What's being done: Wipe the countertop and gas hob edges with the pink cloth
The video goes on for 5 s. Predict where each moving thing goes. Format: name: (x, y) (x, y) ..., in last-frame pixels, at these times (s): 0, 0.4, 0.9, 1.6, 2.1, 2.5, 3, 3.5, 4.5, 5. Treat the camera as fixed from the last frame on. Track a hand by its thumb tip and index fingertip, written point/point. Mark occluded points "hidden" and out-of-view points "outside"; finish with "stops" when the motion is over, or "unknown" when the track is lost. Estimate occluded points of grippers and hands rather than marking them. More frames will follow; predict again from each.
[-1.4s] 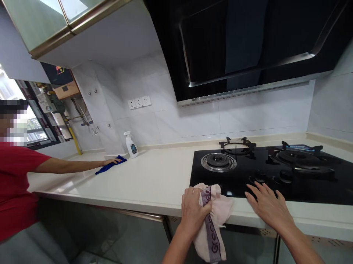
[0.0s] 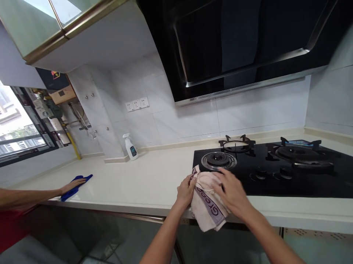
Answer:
pink cloth with purple lettered stripe: (207, 199) (208, 200) (229, 186) (206, 181) (212, 200) (222, 179) (195, 172) (187, 165) (188, 183) (173, 175)
left hand: (194, 179)/(195, 175) (172, 187)/(173, 186) (173, 190)/(172, 188) (174, 190)/(173, 187) (173, 191)/(173, 189) (175, 190)/(174, 188) (174, 192)/(174, 187) (174, 190)/(174, 185) (174, 189)/(173, 182) (171, 187)/(166, 180)
right hand: (215, 185)/(214, 175) (207, 194)/(206, 187) (224, 174)/(228, 169) (195, 176)/(202, 171) (206, 194)/(208, 189) (211, 172)/(219, 170) (188, 169)/(192, 165) (178, 163)/(183, 160) (181, 178)/(184, 175) (165, 175)/(169, 171)

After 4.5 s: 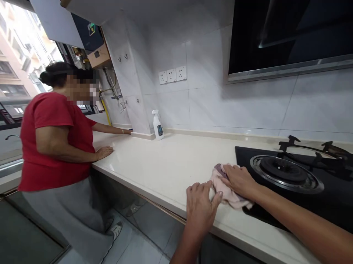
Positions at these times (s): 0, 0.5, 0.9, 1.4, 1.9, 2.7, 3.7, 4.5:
pink cloth with purple lettered stripe: (229, 186) (207, 169) (193, 187) (228, 225) outside (233, 227) outside (343, 236)
left hand: (217, 193)/(213, 182) (211, 189)/(204, 176) (190, 189)/(192, 181) (192, 179)/(193, 180) (199, 185)/(196, 182) (197, 183)/(195, 179) stops
right hand: (221, 178)/(223, 173) (197, 166)/(200, 162) (179, 194)/(178, 187) (224, 245)/(222, 221) outside (232, 251)/(232, 221) outside outside

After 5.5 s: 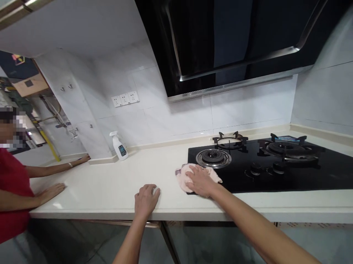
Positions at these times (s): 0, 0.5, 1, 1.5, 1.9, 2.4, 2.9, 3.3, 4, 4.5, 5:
pink cloth with purple lettered stripe: (196, 178) (223, 181) (208, 194) (268, 182) (238, 192) (206, 203) (211, 207) (215, 207) (237, 212) (168, 214) (217, 215)
left hand: (157, 190)/(157, 188) (161, 191)/(161, 188) (191, 185)/(193, 186) (198, 190)/(194, 183) (201, 187)/(195, 183) (190, 184)/(191, 188) (189, 185)/(189, 185) (207, 199)/(200, 184) (244, 230)/(238, 199) (161, 222)/(163, 197) (220, 229)/(211, 197)
right hand: (187, 185)/(186, 176) (221, 185)/(218, 174) (203, 204)/(200, 197) (273, 186)/(268, 176) (235, 203)/(233, 193) (201, 215)/(199, 195) (239, 203)/(234, 194) (250, 208)/(244, 197) (257, 214)/(248, 201) (256, 214)/(249, 201) (252, 211)/(247, 199)

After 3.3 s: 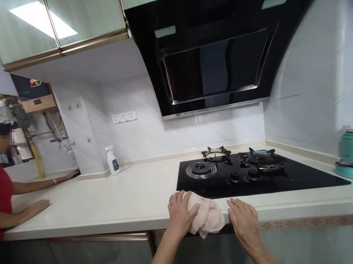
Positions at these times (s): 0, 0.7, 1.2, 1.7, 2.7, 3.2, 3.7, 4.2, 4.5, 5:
pink cloth with purple lettered stripe: (201, 213) (220, 217) (158, 225) (203, 222) (156, 227) (211, 224) (191, 226) (138, 231) (134, 230) (134, 232)
left hand: (194, 205)/(189, 192) (227, 235)/(221, 204) (151, 235)/(154, 207) (206, 236)/(198, 203) (154, 235)/(153, 209) (215, 238)/(203, 204) (188, 238)/(188, 207) (128, 237)/(137, 210) (121, 238)/(129, 211) (124, 237)/(128, 212)
right hand: (231, 211)/(226, 203) (236, 216)/(230, 206) (235, 216)/(230, 205) (232, 214)/(228, 204) stops

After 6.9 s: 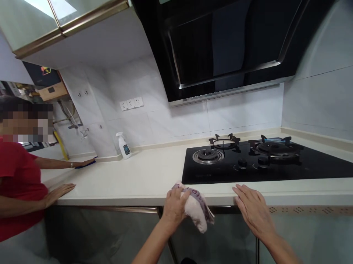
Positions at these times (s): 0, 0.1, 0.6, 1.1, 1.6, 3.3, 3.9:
pink cloth with purple lettered stripe: (193, 206) (183, 206) (184, 206) (212, 206) (205, 198) (267, 202) (204, 202)
left hand: (184, 211)/(189, 191) (174, 209)/(178, 191) (178, 210)/(177, 189) (212, 215)/(206, 188) (211, 206)/(209, 189) (188, 183)/(185, 177) (187, 182)/(185, 177)
right hand: (237, 199)/(233, 189) (237, 199)/(233, 188) (237, 198)/(233, 188) (237, 199)/(233, 189) (214, 204)/(210, 192) (270, 205)/(273, 191) (202, 207)/(201, 194)

